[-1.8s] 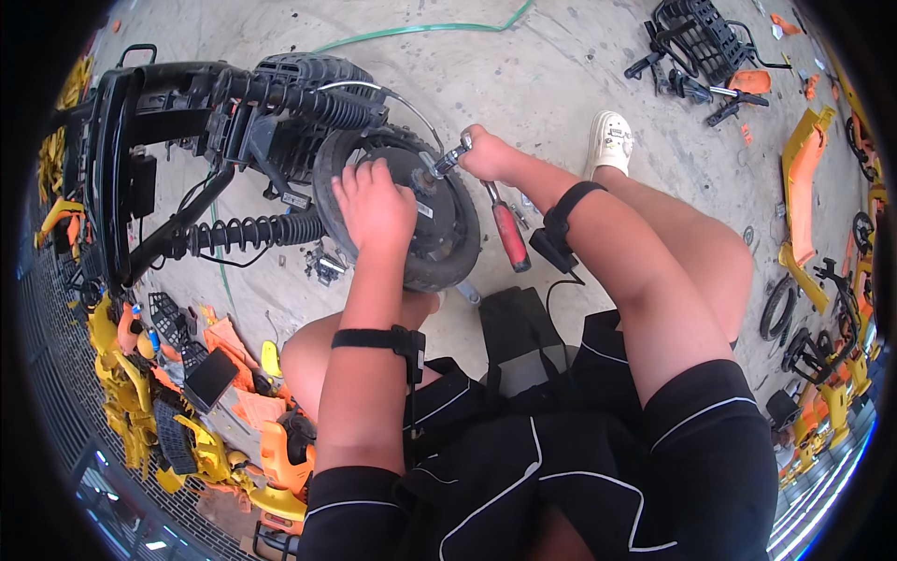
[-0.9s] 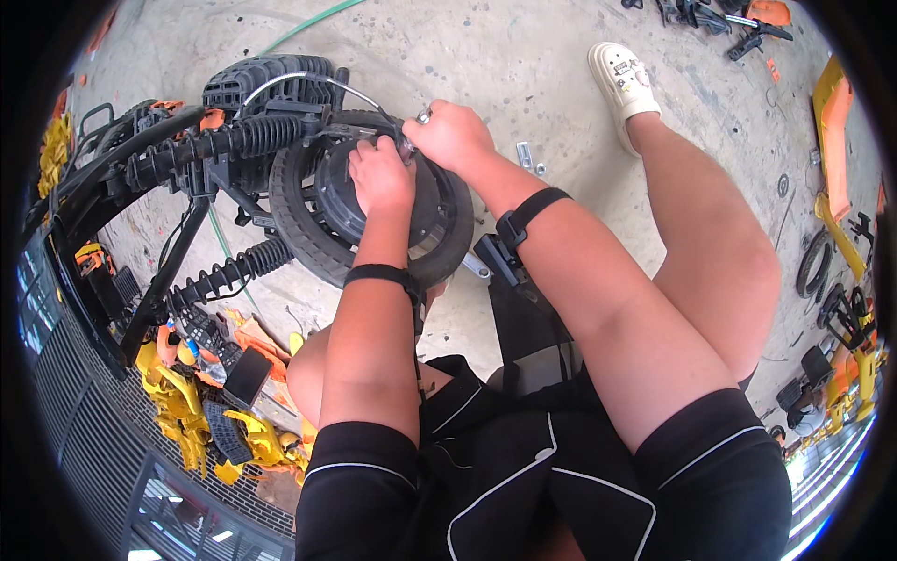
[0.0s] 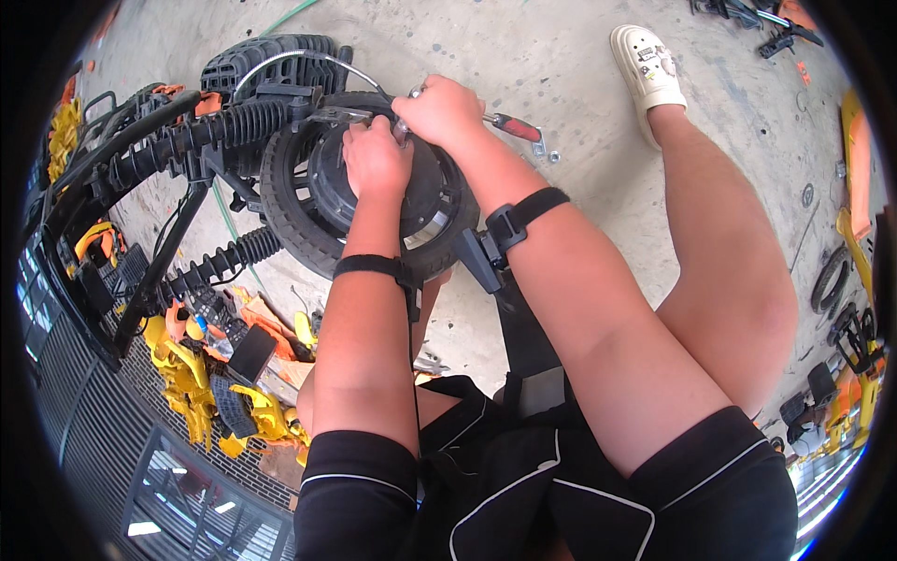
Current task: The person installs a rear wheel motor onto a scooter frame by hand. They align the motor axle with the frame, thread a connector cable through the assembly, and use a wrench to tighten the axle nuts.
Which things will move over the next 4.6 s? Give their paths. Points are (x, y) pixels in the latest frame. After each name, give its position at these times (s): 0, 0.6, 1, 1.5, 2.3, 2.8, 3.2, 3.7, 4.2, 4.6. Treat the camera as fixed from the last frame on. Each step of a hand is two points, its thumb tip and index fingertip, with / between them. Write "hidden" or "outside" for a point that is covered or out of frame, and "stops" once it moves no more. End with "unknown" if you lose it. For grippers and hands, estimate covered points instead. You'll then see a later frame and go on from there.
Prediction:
ratchet wrench with red handle: (486, 118) (481, 113) (478, 109) (468, 95) (522, 157) (454, 78) (452, 82) (434, 81) (473, 99) (379, 57)
right hand: (404, 105)/(423, 107) (391, 114)/(417, 118) (382, 118)/(406, 105) (388, 103)/(408, 97) (388, 95)/(417, 113) (393, 82)/(421, 74) (402, 93)/(453, 79) (404, 90)/(416, 77) (410, 95)/(445, 85) (386, 100)/(375, 75)

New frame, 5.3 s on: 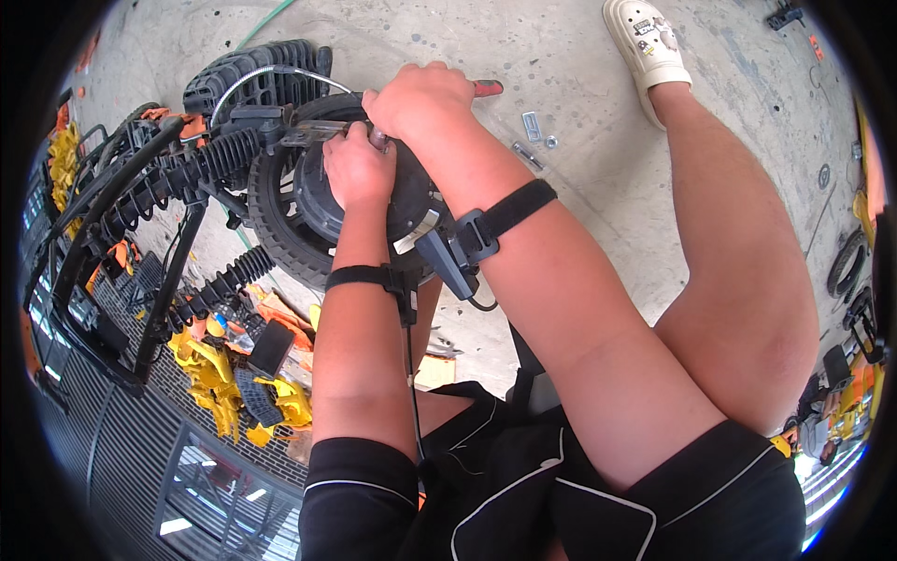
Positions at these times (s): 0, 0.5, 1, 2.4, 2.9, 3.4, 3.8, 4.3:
ratchet wrench with red handle: (455, 91) (400, 60) (487, 105) (465, 101) (346, 66) (438, 90) (453, 38) (527, 70)
left hand: (379, 141)/(365, 135) (386, 145)/(366, 135) (387, 142)/(366, 130) (384, 145)/(365, 133) (385, 141)/(365, 133) (386, 141)/(367, 134) (386, 139)/(367, 131) (409, 227)/(365, 173)
right hand: (378, 92)/(413, 100) (376, 112)/(373, 102) (390, 101)/(412, 107) (391, 103)/(406, 110) (366, 103)/(365, 63) (365, 113)/(395, 100) (404, 49)/(416, 45) (511, 123)/(506, 118)

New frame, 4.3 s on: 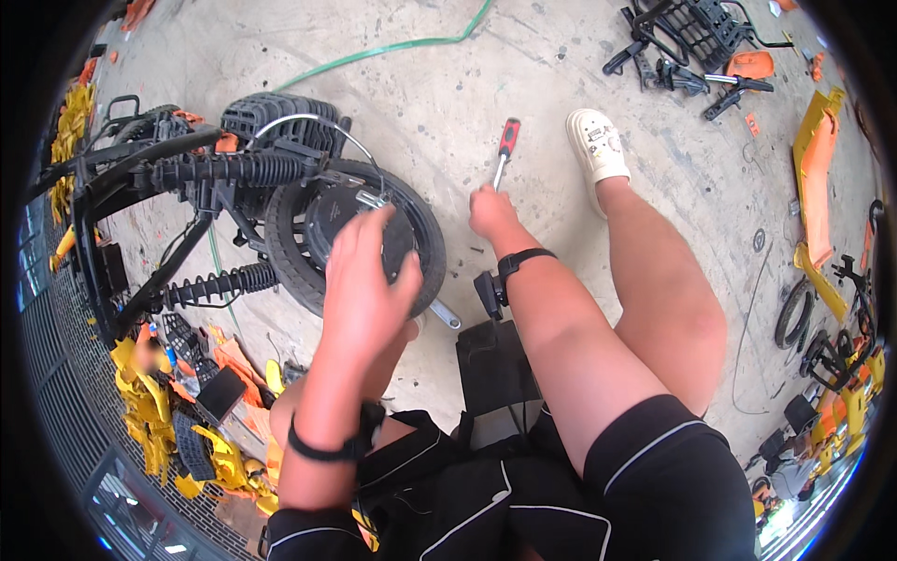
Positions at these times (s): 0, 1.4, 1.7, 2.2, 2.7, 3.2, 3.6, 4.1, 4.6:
ratchet wrench with red handle: (500, 164) (476, 192) stops
silver axle nut: (383, 201) (409, 187) (418, 179) (418, 179) (414, 187) (436, 170) (406, 188) (378, 202) (378, 202)
left hand: (407, 261)/(384, 213) (427, 299)/(431, 282) (451, 306)/(442, 285) (407, 301)/(409, 279) (448, 302)/(447, 276) (456, 301)/(451, 278) (455, 308)/(450, 283) (468, 314)/(463, 288) (455, 311)/(453, 285)
right hand: (480, 210)/(477, 207) (406, 189)/(433, 191) (433, 194)/(457, 197) (425, 198)/(452, 202) (381, 184)/(420, 168) (464, 216)/(479, 222) (412, 183)/(455, 165) (465, 205)/(485, 200) (502, 234)/(519, 238)

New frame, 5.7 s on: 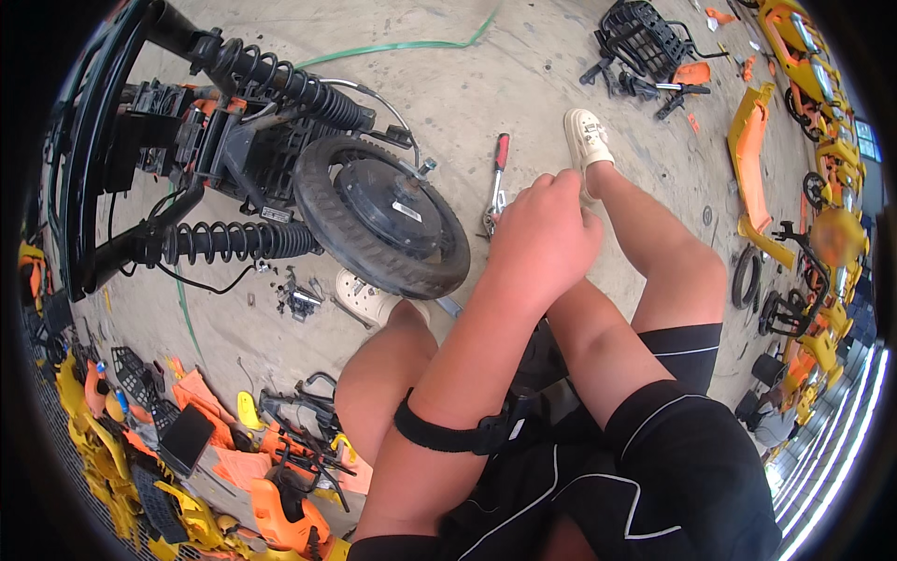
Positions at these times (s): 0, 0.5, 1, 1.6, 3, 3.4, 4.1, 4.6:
left hand: (580, 215)/(571, 198) (576, 231)/(565, 206) (588, 235)/(578, 209) (495, 188)/(492, 172) (431, 181)/(421, 153) (476, 189)/(461, 163) (269, 175)/(262, 163) (422, 165)/(408, 144)
right hand: (484, 214)/(504, 213) (449, 170)/(477, 168) (450, 154)/(458, 170) (392, 168)/(395, 153) (530, 155)/(524, 143) (547, 194)/(548, 186) (385, 302)/(381, 303) (470, 295)/(468, 292)

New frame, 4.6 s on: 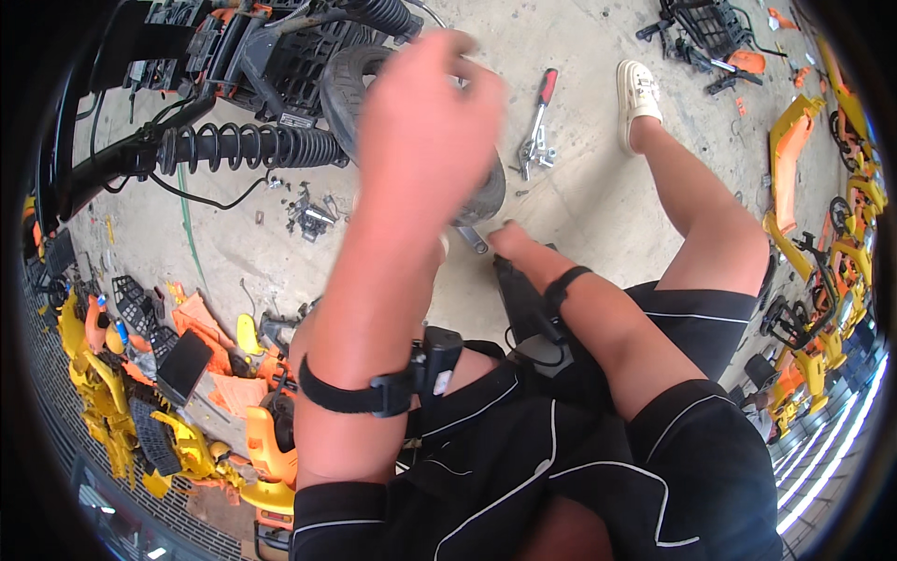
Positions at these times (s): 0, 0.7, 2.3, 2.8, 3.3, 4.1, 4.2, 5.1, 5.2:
slotted metal plate: (451, 90) (451, 90) (451, 90) (451, 90) (451, 90) (461, 93) (460, 91) (463, 82) (466, 79)
left hand: (487, 75)/(470, 51) (626, 176)/(611, 155) (630, 174)/(614, 157) (624, 172)/(612, 156) (624, 174)/(608, 156) (624, 173)/(607, 158) (624, 172)/(608, 158) (626, 171)/(615, 142) (628, 167)/(618, 138)
right hand: (492, 230)/(490, 226) (465, 73)/(482, 79) (464, 74)/(475, 81) (471, 83)/(470, 80) (484, 78)/(481, 73) (455, 101)/(465, 93) (455, 100)/(466, 92) (468, 96)/(476, 92) (469, 95)/(476, 91)

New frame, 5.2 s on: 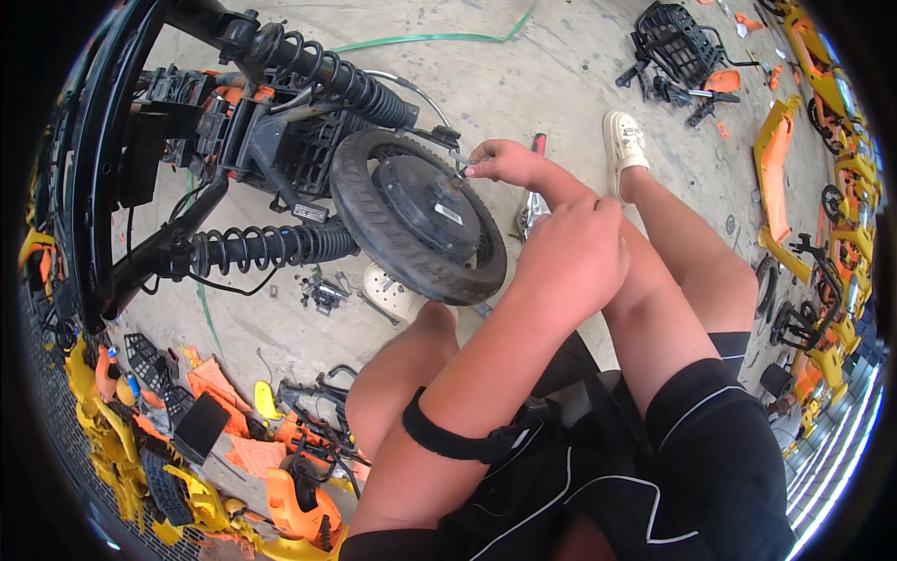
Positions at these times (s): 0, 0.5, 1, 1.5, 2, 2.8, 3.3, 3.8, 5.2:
silver axle nut: hidden hidden hidden hidden hidden (589, 247) (584, 148) (568, 155) hidden
slotted metal plate: (460, 161) (448, 181) (535, 105) (557, 135) (585, 199) (544, 189) (538, 142) (558, 131) (568, 118)
left hand: (612, 241)/(602, 213) (593, 242)/(579, 215) (526, 148)/(502, 115) (565, 128)/(544, 130) (576, 194)/(564, 171) (537, 156)/(538, 145) (523, 114)/(525, 99) (546, 110)/(544, 97) (558, 88)/(574, 95)
right hand: (464, 176)/(470, 169) (457, 180)/(463, 171) (531, 137)/(532, 135) (553, 176)/(546, 176) (593, 237)/(574, 235) (601, 244)/(582, 230) (584, 165)/(582, 136) (566, 176)/(565, 144) (500, 142)/(506, 139)

